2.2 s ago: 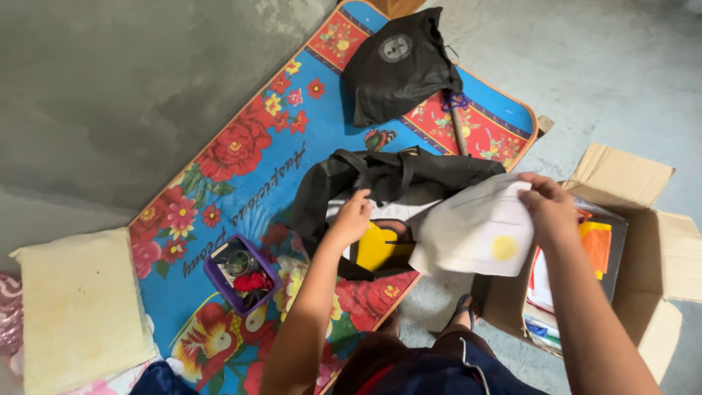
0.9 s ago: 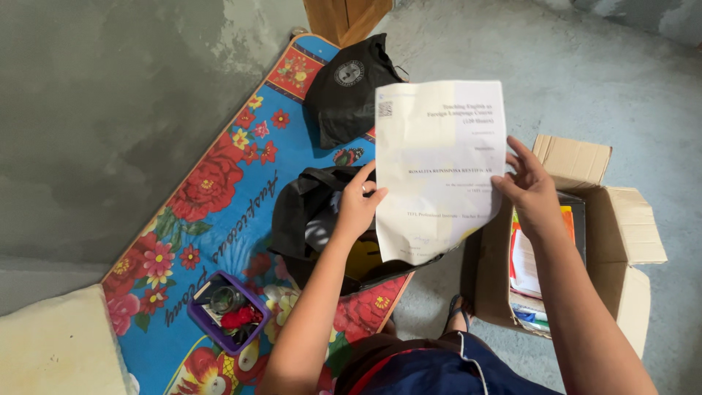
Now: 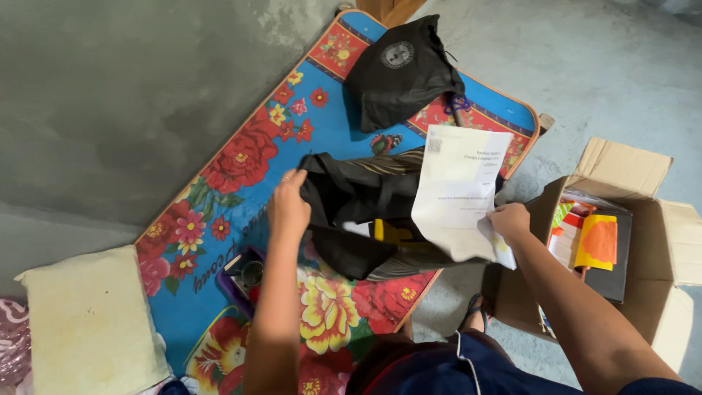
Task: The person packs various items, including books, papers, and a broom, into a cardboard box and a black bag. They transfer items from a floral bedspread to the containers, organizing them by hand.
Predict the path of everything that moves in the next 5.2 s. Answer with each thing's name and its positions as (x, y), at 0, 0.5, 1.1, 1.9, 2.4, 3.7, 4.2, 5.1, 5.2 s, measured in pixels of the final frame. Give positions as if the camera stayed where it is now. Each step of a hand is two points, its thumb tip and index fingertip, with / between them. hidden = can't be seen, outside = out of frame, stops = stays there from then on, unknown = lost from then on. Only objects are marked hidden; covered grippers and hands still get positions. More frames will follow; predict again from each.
white certificate with gold seal: (461, 192) (392, 182) (468, 162) (430, 153) stops
black tote bag with gold stripes: (367, 214) (289, 192) (311, 184) (307, 217) (310, 211) (321, 207) (338, 246) stops
yellow and brown folder with papers: (393, 233) (393, 233) (393, 233) (314, 232) (325, 243) (332, 226) (314, 199) (310, 156) (328, 141)
left hand: (294, 199)/(303, 172) (232, 166)/(231, 139) (293, 175)/(290, 165) (338, 243)/(334, 246) (331, 175)/(318, 157) (317, 241)/(310, 233) (270, 206)/(266, 195) (208, 149)/(192, 138) (220, 145)/(183, 137)
right hand: (485, 213)/(492, 212) (439, 192)/(438, 198) (502, 190)/(505, 176) (475, 181)/(489, 177) (395, 199)/(385, 190) (387, 240)/(376, 209) (391, 194)/(403, 149) (407, 141)/(403, 134) (411, 130)/(410, 123)

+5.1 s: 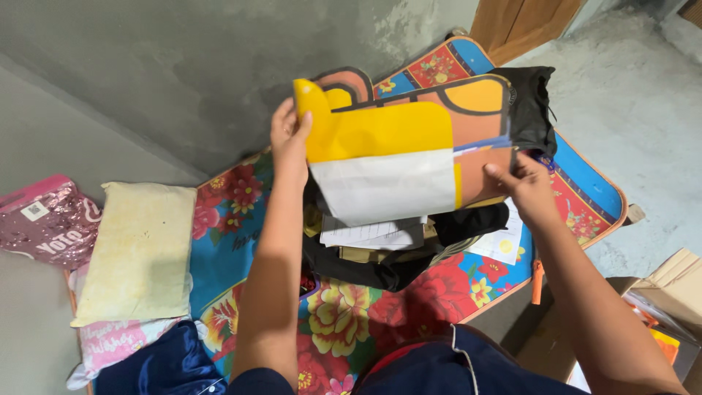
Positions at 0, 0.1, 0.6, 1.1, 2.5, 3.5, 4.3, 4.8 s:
yellow and brown folder with papers: (400, 151) (422, 143) (445, 161) (432, 174) (422, 188) (533, 228) (597, 353) outside
left hand: (306, 115)/(295, 101) (318, 114)/(289, 97) (486, 208)/(438, 138) (479, 229)/(453, 165) (331, 159)/(341, 156) (428, 201)/(419, 190) (546, 282)/(553, 261) (554, 322)/(554, 291)
right hand: (492, 168)/(489, 160) (500, 159)/(501, 153) (512, 144)/(512, 123) (515, 151)/(478, 144) (507, 188)/(490, 189) (598, 263)/(606, 238) outside/(650, 389) outside

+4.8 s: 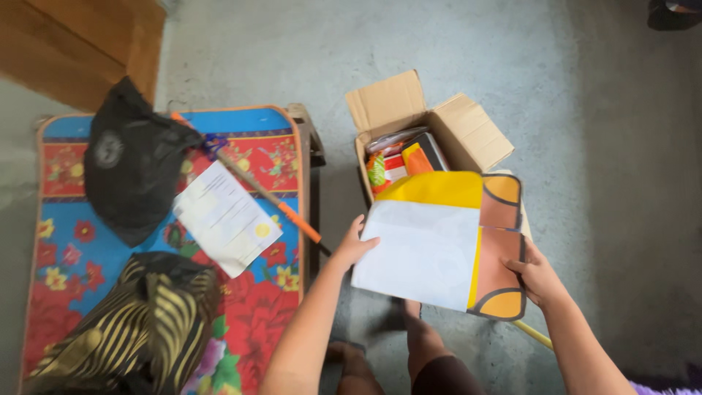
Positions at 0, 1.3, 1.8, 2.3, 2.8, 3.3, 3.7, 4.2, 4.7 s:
yellow and brown folder with papers: (444, 244) (430, 166) (418, 157) (412, 181) (400, 176) (419, 159) (431, 174) (433, 170) (433, 177)
left hand: (378, 239)/(360, 214) (367, 257)/(367, 253) (372, 245)/(373, 240) (374, 223)/(376, 219) (373, 197)/(369, 187) (406, 177)/(394, 138) (411, 194)/(408, 176) (424, 201)/(413, 188) (421, 189)/(419, 186)
right hand: (503, 258)/(505, 232) (450, 231)/(455, 230) (468, 164)/(454, 168) (407, 199)/(434, 179) (400, 200)/(416, 195) (438, 204)/(433, 199) (454, 207)/(449, 198) (446, 186)/(443, 182) (444, 187)/(444, 184)

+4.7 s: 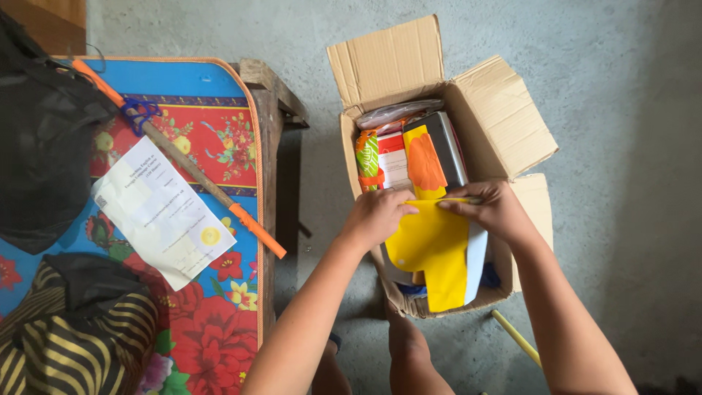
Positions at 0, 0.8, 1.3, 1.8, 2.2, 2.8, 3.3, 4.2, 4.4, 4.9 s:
black tote bag with gold stripes: (79, 327) (79, 327) (79, 327) (79, 327) (79, 327) outside (134, 348) outside outside outside
yellow and brown folder with papers: (434, 247) (423, 202) (396, 159) (375, 162) (287, 267) stops
left hand: (416, 208)/(413, 201) (368, 172)/(361, 167) (324, 172)/(320, 163) (314, 189)/(313, 179) (269, 196)/(268, 185) outside outside outside outside outside
right hand: (448, 207)/(448, 200) (465, 244)/(465, 220) (431, 198)/(447, 189) (427, 203)/(432, 164) (409, 193)/(412, 166) (113, 382)/(100, 378) (246, 306)/(241, 292) (86, 284)/(76, 252) (85, 284)/(80, 243) (127, 353)/(106, 351)

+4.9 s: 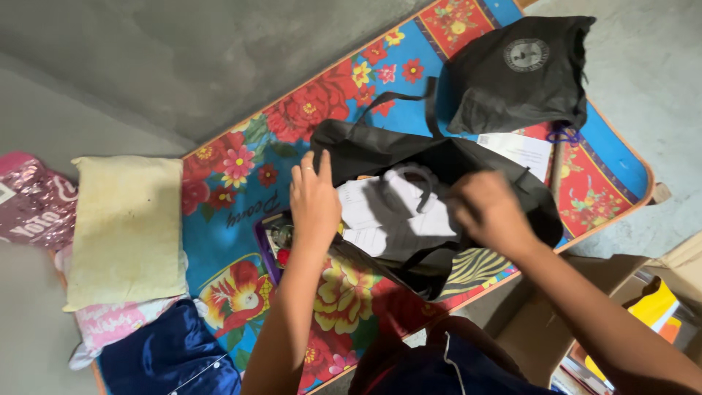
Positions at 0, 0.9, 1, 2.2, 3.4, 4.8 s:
black tote bag with gold stripes: (422, 208) (433, 284) stops
white scalloped headband: (410, 189) (392, 190) (385, 203) hidden (251, 353) (251, 353)
white printed form with stain: (389, 206) (389, 206) (389, 206) (389, 206) (345, 205) (358, 195)
left hand: (325, 187)/(322, 150) (349, 218)/(355, 189) (366, 221)/(355, 178) (210, 222)/(198, 210) (320, 197)/(315, 178) (344, 211)/(342, 202)
right hand: (460, 211)/(461, 198) (433, 205)/(427, 195) (439, 201)/(431, 198) (401, 185)/(389, 183) (395, 214)/(386, 209) (443, 175)/(439, 169)

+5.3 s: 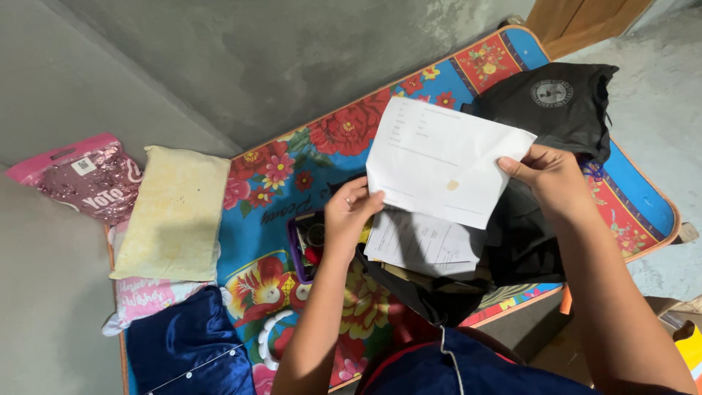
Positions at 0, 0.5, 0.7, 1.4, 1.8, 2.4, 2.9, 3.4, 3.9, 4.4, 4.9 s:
white printed form with stain: (444, 161) (449, 163) (449, 163) (449, 169) (451, 172) (439, 186) (427, 204) (422, 227) (433, 174) (442, 176) (443, 174)
left hand: (379, 195)/(374, 178) (377, 196)/(375, 187) (374, 196)/(375, 188) (373, 197)/(380, 191) (376, 201)/(380, 186) (375, 195)/(368, 189) (367, 185)/(379, 187) (392, 206)/(384, 170) (384, 212)/(363, 159) (392, 208)/(371, 158) (393, 204)/(373, 156)
right hand: (502, 163)/(497, 153) (508, 163)/(501, 151) (508, 162)/(501, 152) (506, 163)/(498, 152) (510, 159)/(499, 151) (495, 167)/(483, 161) (485, 183)/(477, 172) (498, 177)/(475, 181) (488, 188)/(492, 150) (496, 188)/(501, 148) (498, 189)/(500, 148)

